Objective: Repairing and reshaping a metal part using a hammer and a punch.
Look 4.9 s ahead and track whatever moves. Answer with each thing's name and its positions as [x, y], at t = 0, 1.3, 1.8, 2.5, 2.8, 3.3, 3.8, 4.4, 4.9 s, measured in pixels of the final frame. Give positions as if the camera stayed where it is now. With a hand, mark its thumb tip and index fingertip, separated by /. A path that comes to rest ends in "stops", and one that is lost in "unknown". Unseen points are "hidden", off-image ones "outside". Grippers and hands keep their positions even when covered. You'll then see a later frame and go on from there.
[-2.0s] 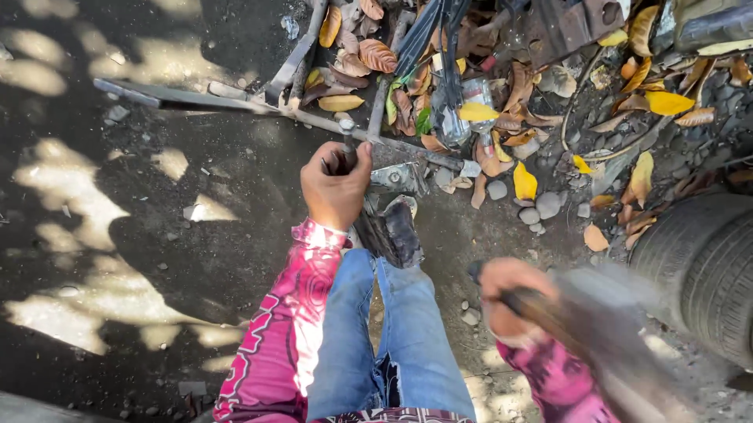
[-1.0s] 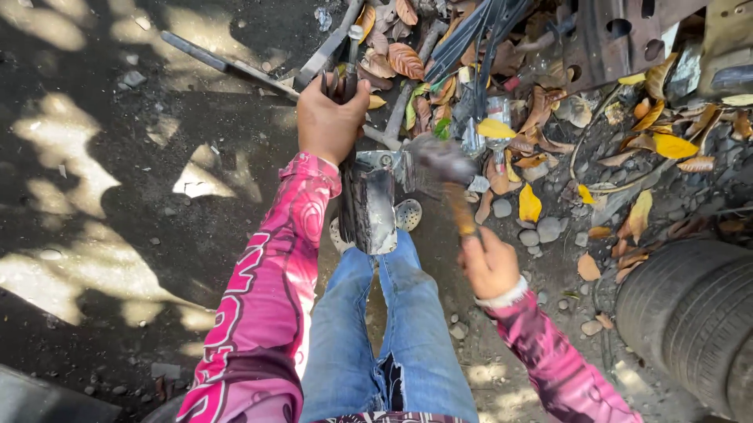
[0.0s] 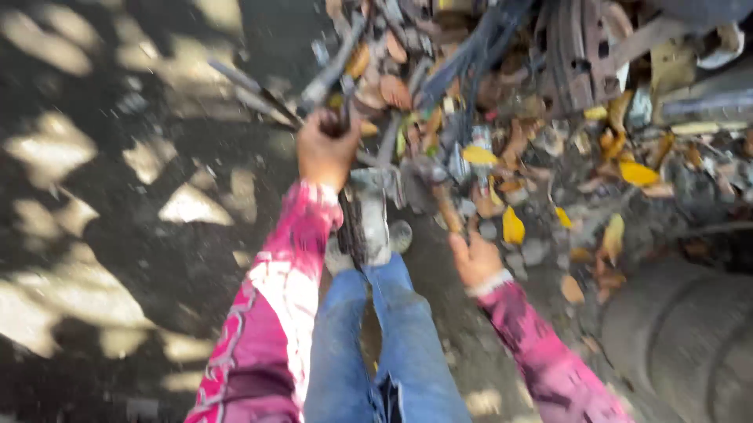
ball-peen hammer with wooden handle: [445, 206] [442, 211] [440, 226] [435, 221] [507, 211] [447, 220] [445, 222] [470, 241] [461, 241]
locking pliers: [337, 120] [337, 148] [342, 147] [324, 138] [342, 150] [343, 153] [340, 148] [271, 234] [318, 268]
bent grey sheet-metal part: [367, 217] [389, 227] [387, 226] [382, 218] [389, 223] [388, 232] [386, 232] [356, 273] [384, 319]
left hand: [363, 122]/[345, 136] [351, 128]/[345, 140] [352, 131]/[343, 146] [353, 137]/[342, 151] [356, 141]/[346, 153] [359, 144]/[351, 147] [355, 143]/[344, 153] [266, 214]/[268, 223] [285, 260]/[300, 257]
right hand: [457, 240]/[465, 231] [457, 241]/[465, 236] [464, 260]/[473, 255] [452, 253]/[464, 244] [517, 249]/[507, 247] [468, 248]/[475, 241] [464, 253]/[472, 244] [483, 278]/[498, 264] [476, 276]/[489, 256]

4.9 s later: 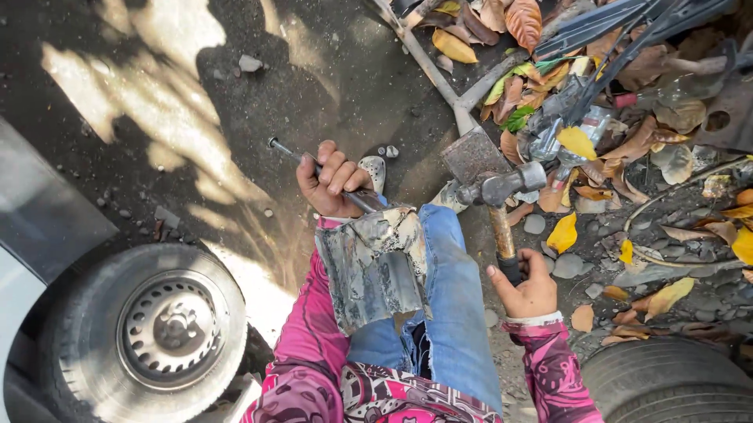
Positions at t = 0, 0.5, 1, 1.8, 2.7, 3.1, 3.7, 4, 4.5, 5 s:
ball-peen hammer with wooden handle: [500, 226] [512, 228] [562, 226] outside [485, 197] [707, 255] [493, 227] outside [483, 220] [478, 210]
locking pliers: [333, 182] [326, 165] [374, 124] [411, 76] [414, 80] [393, 87] [397, 84] [399, 82] [389, 105] [397, 103]
bent grey sheet-metal part: [374, 266] [418, 184] [423, 179] [422, 183] [431, 184] [431, 182] [428, 186] [424, 184] [421, 195] [419, 199]
left hand: [303, 157]/[318, 162] [317, 135]/[319, 141] [404, 130]/[395, 138] [442, 79]/[411, 97] [436, 72]/[411, 90] [416, 78]/[396, 99] [420, 84]/[397, 103] [422, 79]/[392, 102] [406, 97]/[384, 116] [411, 94]/[386, 112]
right hand: [493, 268]/[520, 255] [501, 274]/[502, 265] [539, 259]/[556, 238] [620, 372]/[643, 317] [486, 235]/[495, 216] [592, 317]/[595, 269] [488, 270]/[496, 257] [602, 344]/[596, 317] [478, 260]/[492, 247] [478, 261]/[491, 248]

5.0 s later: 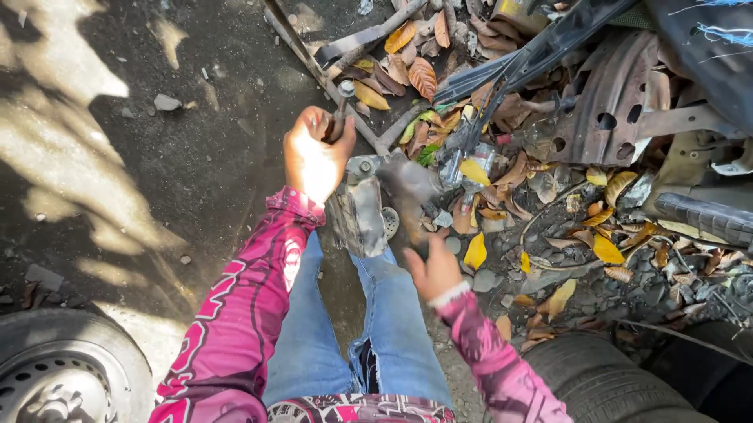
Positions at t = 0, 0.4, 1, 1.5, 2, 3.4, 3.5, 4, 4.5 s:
ball-peen hammer with wooden handle: [411, 217] [419, 253] [428, 231] [421, 236] [419, 240] [427, 270] [437, 287] [503, 306] [425, 245]
locking pliers: [337, 122] [249, 190] [206, 198] [233, 191] [242, 184] [317, 169] [305, 176] hidden hidden
bent grey sheet-metal part: [361, 206] [328, 195] [320, 233] [260, 280] [252, 270] [384, 192] [375, 207] [37, 149] hidden
left hand: [348, 114]/[327, 129] [277, 175]/[262, 178] [198, 184]/[202, 186] [191, 167]/[215, 167] [189, 150]/[221, 151] [286, 168]/[293, 159] [270, 165]/[276, 163] unknown
right hand: [415, 261]/[425, 250] [419, 294]/[436, 272] [417, 263]/[433, 249] [403, 265]/[413, 255] [398, 265]/[409, 256] [416, 308]/[411, 297] [425, 327]/[421, 313] [483, 359]/[480, 341] [393, 309]/[396, 295]

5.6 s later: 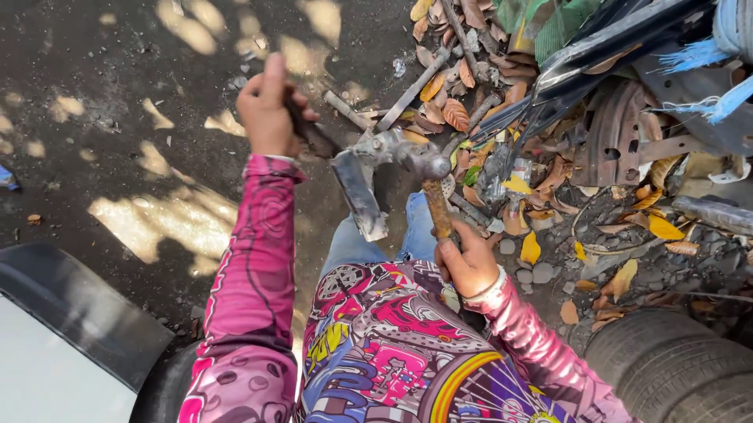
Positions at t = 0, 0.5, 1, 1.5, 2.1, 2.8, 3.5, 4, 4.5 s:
ball-peen hammer with wooden handle: [437, 209] [458, 204] [423, 192] [480, 189] [497, 247] [503, 294] [503, 268] [505, 255] [507, 258]
locking pliers: [300, 123] [254, 181] [237, 198] [264, 245] [365, 244] [423, 233] [432, 230] [436, 230] [436, 235]
bent grey sheet-metal part: [365, 182] [351, 214] [349, 247] [393, 232] [433, 264] [461, 221] [470, 217] [475, 218] [478, 226]
left hand: [272, 57]/[282, 84] [180, 172]/[219, 172] [146, 197]/[194, 190] [139, 182]/[252, 216] [347, 274]/[338, 270] [420, 245]/[412, 237] [433, 238]/[424, 232] [431, 241]/[424, 234] [429, 248]/[421, 241]
right hand: [443, 243]/[436, 231] [448, 248]/[446, 234] [413, 249]/[412, 221] [454, 250]/[458, 216] [476, 297]/[485, 270] [484, 325]/[487, 314] [488, 303]/[498, 293] [501, 288]/[502, 293] [498, 296]/[499, 304]

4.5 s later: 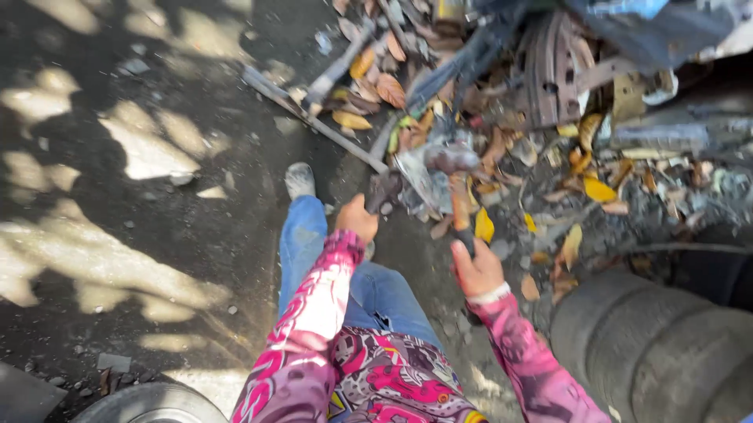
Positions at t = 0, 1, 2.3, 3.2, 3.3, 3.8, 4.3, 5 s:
ball-peen hammer with wooden handle: [459, 200] [426, 173] [435, 118] [316, 234] [294, 238] [237, 221] [266, 248] [333, 297]
locking pliers: [379, 194] [212, 138] [137, 104] outside outside outside outside [296, 149]
bent grey sheet-metal part: [424, 176] [252, 74] [234, 84] [247, 63] [245, 71] [272, 58] [347, 21] [348, 147]
left hand: [372, 210]/[363, 204] [223, 145]/[209, 146] [131, 127]/[112, 100] outside outside outside [247, 3]/outside [291, 173]/[273, 157]
right hand: [456, 244]/[459, 255] [426, 227]/[422, 238] [444, 168]/[442, 180] [262, 262]/[251, 269] [237, 262]/[225, 269] [165, 232]/[147, 238] [204, 260]/[189, 260] [291, 310]/[275, 314]

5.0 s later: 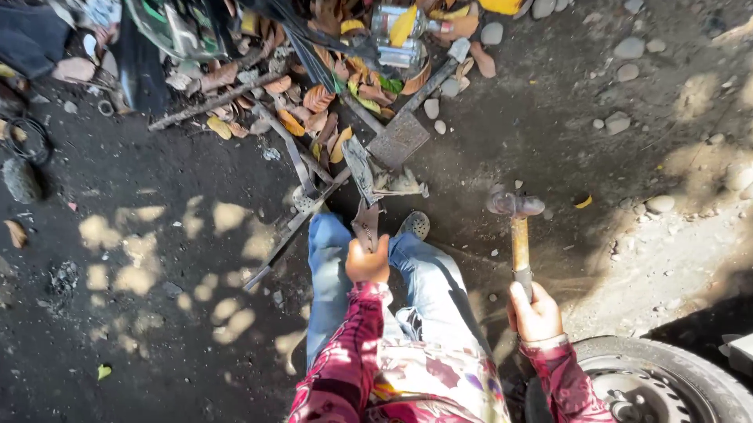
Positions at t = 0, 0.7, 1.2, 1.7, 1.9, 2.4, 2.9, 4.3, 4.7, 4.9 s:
ball-peen hammer with wooden handle: [520, 241] [451, 199] [446, 205] [450, 206] [441, 203] [437, 207] [450, 206] [423, 195] [426, 202] [437, 199]
locking pliers: [366, 226] [386, 213] [382, 204] [376, 209] [355, 202] [354, 194] [361, 146] [371, 193] stops
bent grey sheet-metal part: [374, 176] [389, 176] [384, 169] [383, 170] [378, 167] [387, 158] [401, 131] [372, 157] [370, 163] [372, 157]
left hand: [386, 237]/[369, 247] [408, 210]/[401, 209] [401, 199]/[396, 192] [393, 206]/[387, 206] [374, 203]/[369, 206] [363, 203]/[350, 198] [351, 170]/[346, 159] [389, 192]/[384, 188] stops
right hand: [513, 287]/[512, 300] [451, 240]/[442, 246] [437, 244]/[429, 254] [442, 247]/[427, 257] [437, 241]/[422, 251] [428, 246]/[414, 252] [434, 242]/[415, 249] [426, 236]/[422, 244] [424, 240]/[426, 251] [439, 242]/[434, 253]

